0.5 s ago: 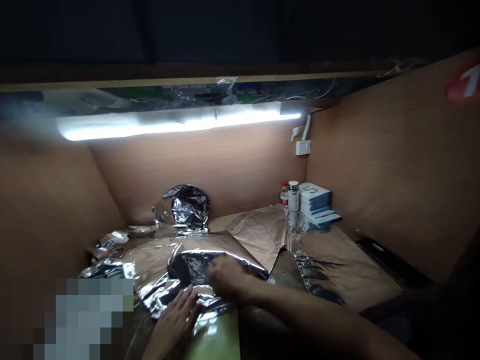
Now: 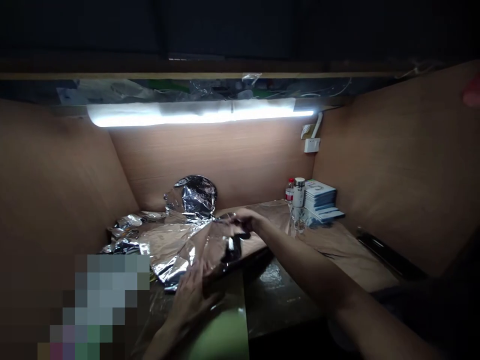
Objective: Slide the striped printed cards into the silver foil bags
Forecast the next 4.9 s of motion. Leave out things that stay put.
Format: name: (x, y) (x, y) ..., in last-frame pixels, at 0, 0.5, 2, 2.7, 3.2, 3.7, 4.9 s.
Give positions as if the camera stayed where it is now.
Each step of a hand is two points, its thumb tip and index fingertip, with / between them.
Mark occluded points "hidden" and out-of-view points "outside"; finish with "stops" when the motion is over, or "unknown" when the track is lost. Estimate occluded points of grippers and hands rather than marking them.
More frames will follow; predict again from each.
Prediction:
silver foil balloon: (206, 250) (208, 215) hidden (293, 301) (329, 292) (324, 283) (316, 259)
left hand: (217, 289)/(203, 263) (184, 257)/(190, 247) unknown

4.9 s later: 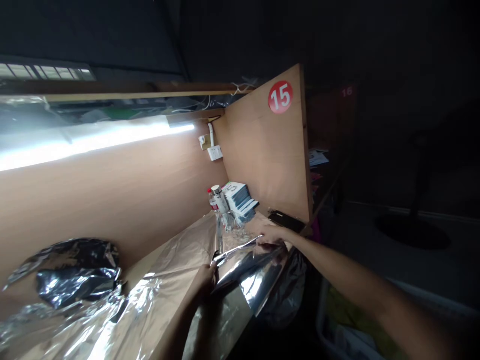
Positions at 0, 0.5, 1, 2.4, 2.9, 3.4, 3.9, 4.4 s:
silver foil balloon: (244, 262) (244, 264) (241, 315) hidden hidden outside outside outside
white printed card sleeve with rainbow stripe: hidden hidden hidden hidden hidden outside outside (137, 348)
left hand: (222, 260)/(220, 278) (244, 247)/(240, 247) (224, 291)/(230, 285) unknown

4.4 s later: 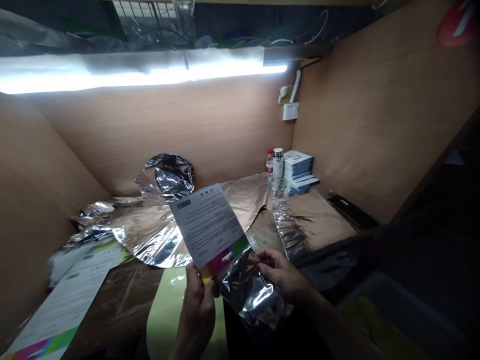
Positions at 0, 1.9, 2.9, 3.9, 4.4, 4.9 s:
silver foil balloon: (253, 290) (220, 300) hidden hidden hidden hidden
white printed card sleeve with rainbow stripe: (210, 232) (191, 254) (229, 242) (245, 245) stops
left hand: (215, 273)/(208, 260) (169, 264)/(210, 233) (215, 236)/(228, 228) (259, 269)/(251, 267) (248, 265)/(242, 282) (243, 261)/(243, 265)
right hand: (252, 265)/(251, 266) (231, 334)/(220, 283) (228, 303)/(238, 274) (267, 274)/(259, 270) (261, 260)/(264, 260) (254, 284)/(248, 264)

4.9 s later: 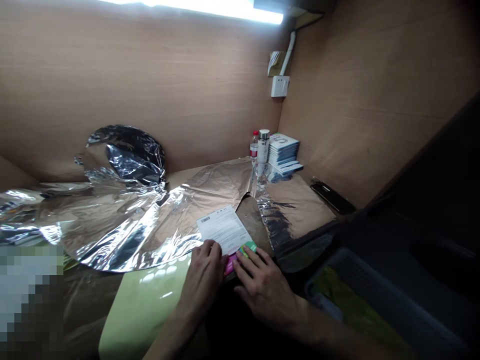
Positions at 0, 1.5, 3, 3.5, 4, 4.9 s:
white printed card sleeve with rainbow stripe: (227, 238) (221, 242) (226, 240) (241, 248) (284, 136) (286, 137)
silver foil balloon: (296, 212) (296, 212) (296, 212) (296, 212) (296, 212) (308, 214)
left hand: (222, 256)/(223, 260) (154, 277)/(166, 259) (212, 271)/(208, 243) unknown
right hand: (235, 282)/(229, 260) (171, 281)/(173, 277) (239, 235)/(247, 231) (274, 229)/(275, 225) (296, 124)/(295, 126) (343, 234)/(338, 237)

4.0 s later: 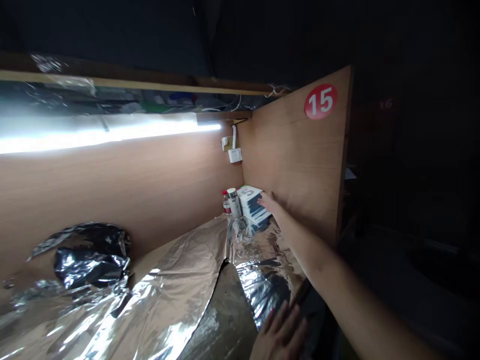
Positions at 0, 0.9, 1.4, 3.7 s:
silver foil balloon: (266, 280) (282, 276) (294, 290) (213, 249)
left hand: (308, 358)/(308, 320) (295, 338)/(308, 329) (305, 339)/(304, 354) unknown
right hand: (254, 185)/(255, 186) (325, 288)/(323, 293) (343, 293)/(341, 308) (236, 235)/(240, 240)

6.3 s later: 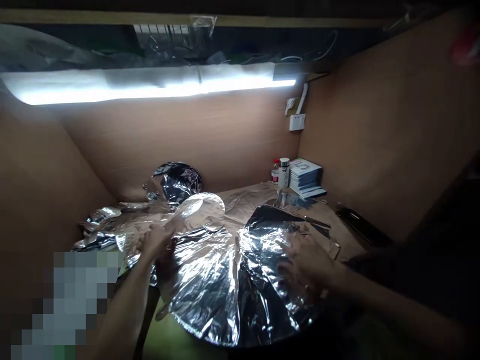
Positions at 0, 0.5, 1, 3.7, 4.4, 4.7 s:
silver foil balloon: (236, 275) (236, 266) (276, 260) (281, 242) (287, 245) (291, 243)
left hand: (187, 213)/(180, 217) (226, 231)/(222, 225) (286, 300)/(290, 270) (260, 251)/(259, 267) (270, 242)/(271, 231) (289, 246)/(288, 233)
right hand: (280, 262)/(275, 242) (286, 260)/(280, 246) (300, 230)/(301, 218) (315, 253)/(313, 257) (300, 236)/(306, 238) (312, 228)/(316, 228)

